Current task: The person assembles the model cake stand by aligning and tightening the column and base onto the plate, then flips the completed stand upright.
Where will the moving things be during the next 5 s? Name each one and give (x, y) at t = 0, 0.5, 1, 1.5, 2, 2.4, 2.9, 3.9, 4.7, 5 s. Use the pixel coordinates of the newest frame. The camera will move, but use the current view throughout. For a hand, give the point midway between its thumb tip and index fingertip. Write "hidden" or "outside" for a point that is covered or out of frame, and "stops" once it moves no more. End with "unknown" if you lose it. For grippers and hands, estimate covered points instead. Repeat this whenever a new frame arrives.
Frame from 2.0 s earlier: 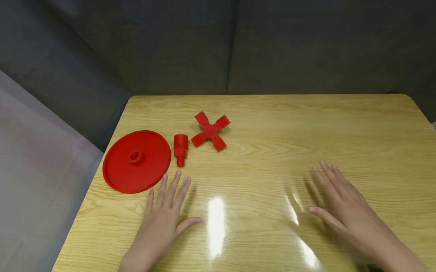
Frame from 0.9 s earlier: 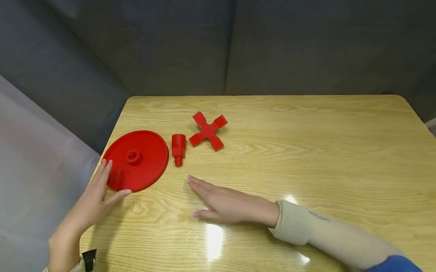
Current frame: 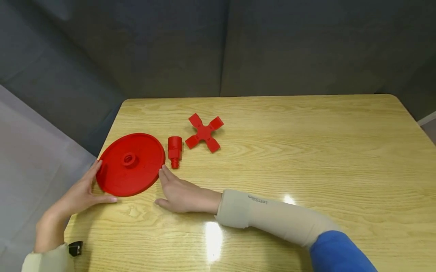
round red plate: (130, 165) (130, 165) (130, 164) (130, 165) (131, 171) (133, 179) (136, 187) (143, 200) (156, 208) (161, 210)
left hand: (118, 177) (116, 174) (117, 174) (118, 175) (119, 183) (121, 191) (124, 200) (131, 216) (142, 224) (146, 225)
right hand: (166, 184) (165, 176) (165, 170) (165, 171) (168, 176) (171, 183) (174, 190) (184, 204) (199, 210) (203, 212)

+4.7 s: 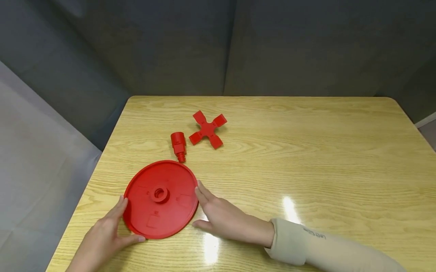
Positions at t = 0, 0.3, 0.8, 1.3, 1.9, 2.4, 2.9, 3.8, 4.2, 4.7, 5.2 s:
round red plate: (161, 199) (165, 202) (174, 203) (182, 203) (193, 205) (203, 204) (212, 202) (229, 194) (233, 191) (242, 187) (249, 182)
left hand: (146, 216) (149, 217) (157, 218) (165, 218) (175, 217) (182, 215) (189, 211) (204, 201) (209, 198) (218, 192) (225, 187)
right hand: (202, 204) (206, 205) (214, 206) (223, 208) (233, 212) (242, 211) (252, 210) (266, 203) (271, 201) (276, 197) (281, 192)

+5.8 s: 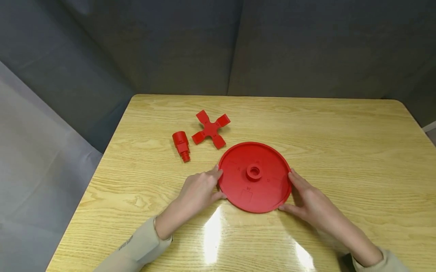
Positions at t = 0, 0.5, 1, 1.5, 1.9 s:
left hand: (232, 183) (230, 182) (220, 174) (178, 138) (182, 131)

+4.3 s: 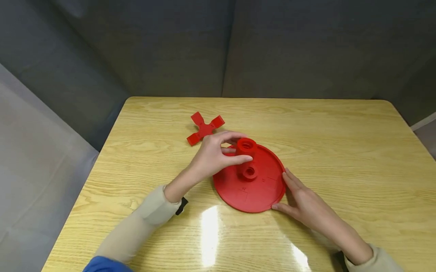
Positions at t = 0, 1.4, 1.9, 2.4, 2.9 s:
short red threaded column: (245, 154) (253, 164) stops
left hand: (254, 148) (262, 161) (267, 158) (264, 161) (261, 162)

